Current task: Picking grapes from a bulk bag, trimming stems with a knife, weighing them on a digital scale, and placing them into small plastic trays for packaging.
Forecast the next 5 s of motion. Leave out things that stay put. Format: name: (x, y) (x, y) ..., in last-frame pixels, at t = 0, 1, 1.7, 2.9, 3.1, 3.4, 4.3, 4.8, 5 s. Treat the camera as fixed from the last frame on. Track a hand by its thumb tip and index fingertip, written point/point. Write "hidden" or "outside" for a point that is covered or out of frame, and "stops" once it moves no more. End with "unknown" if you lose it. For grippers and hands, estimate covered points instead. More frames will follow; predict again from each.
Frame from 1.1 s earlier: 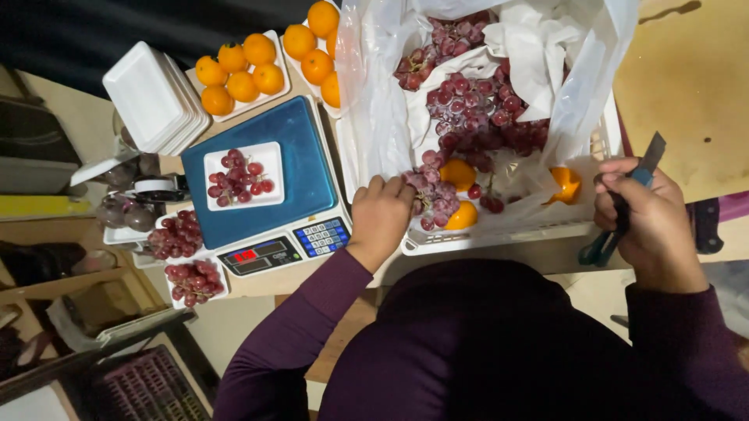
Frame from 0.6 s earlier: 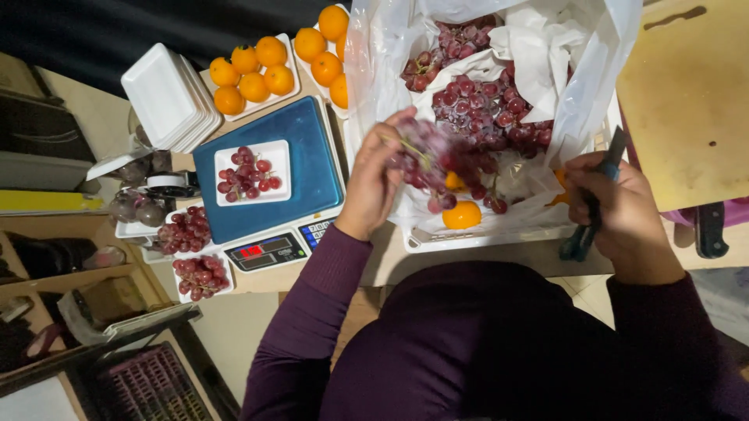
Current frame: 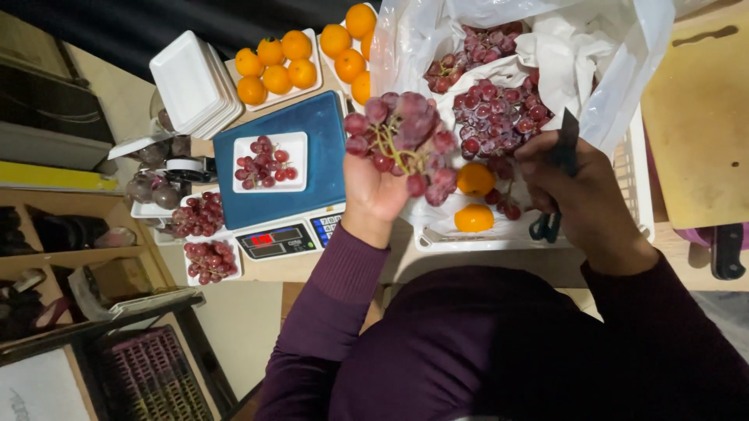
blue utility knife: (557, 175) (501, 137) (500, 154) (481, 212) (481, 211) (484, 212) (459, 228) (447, 216) (446, 211)
bunch of red grapes: (401, 143) (435, 114) (440, 136) (440, 173) (440, 171) (445, 177) stops
small sprig of red grapes: hidden hidden hidden (407, 191) (411, 193) (408, 200) (403, 220) hidden hidden
left hand: (370, 115)/(390, 109) (396, 108)/(406, 115) (438, 159)/(441, 152) (413, 173)/(431, 169) (415, 173)/(434, 167) (404, 167)/(429, 178) (423, 205)/(421, 211) (415, 205)/(416, 209) (421, 202)/(418, 209)
right hand: (525, 166)/(527, 158) (460, 136)/(472, 112) (462, 114)/(460, 114) (461, 163)/(450, 177) (459, 164)/(448, 178) (462, 164)/(450, 180) (437, 197)/(422, 190) stops

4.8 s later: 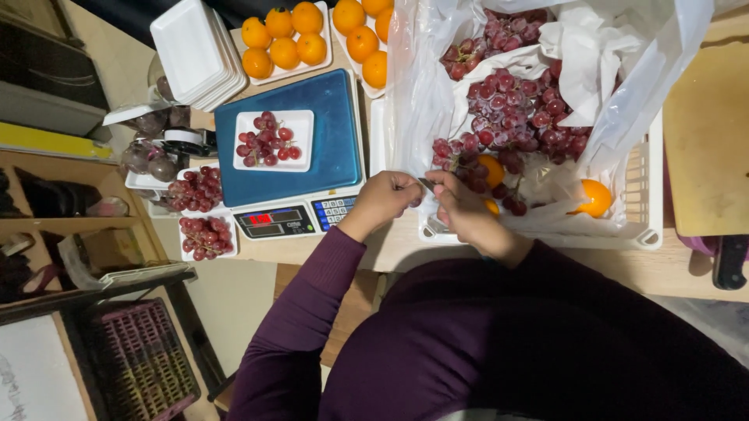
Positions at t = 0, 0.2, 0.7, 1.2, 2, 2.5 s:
blue utility knife: (451, 205) (450, 200) (471, 202) (521, 205) (552, 208) (578, 213)
left hand: (420, 192)/(420, 196) (427, 189)/(423, 196) (355, 150)/(361, 151) (270, 117)/(269, 118) (339, 132)/(338, 121) (448, 150)/(449, 153)
right hand: (441, 187)/(427, 181) (441, 184)/(429, 181) (460, 154)/(446, 172) (523, 155)/(506, 162) (563, 160)/(539, 165) (586, 172)/(568, 169)

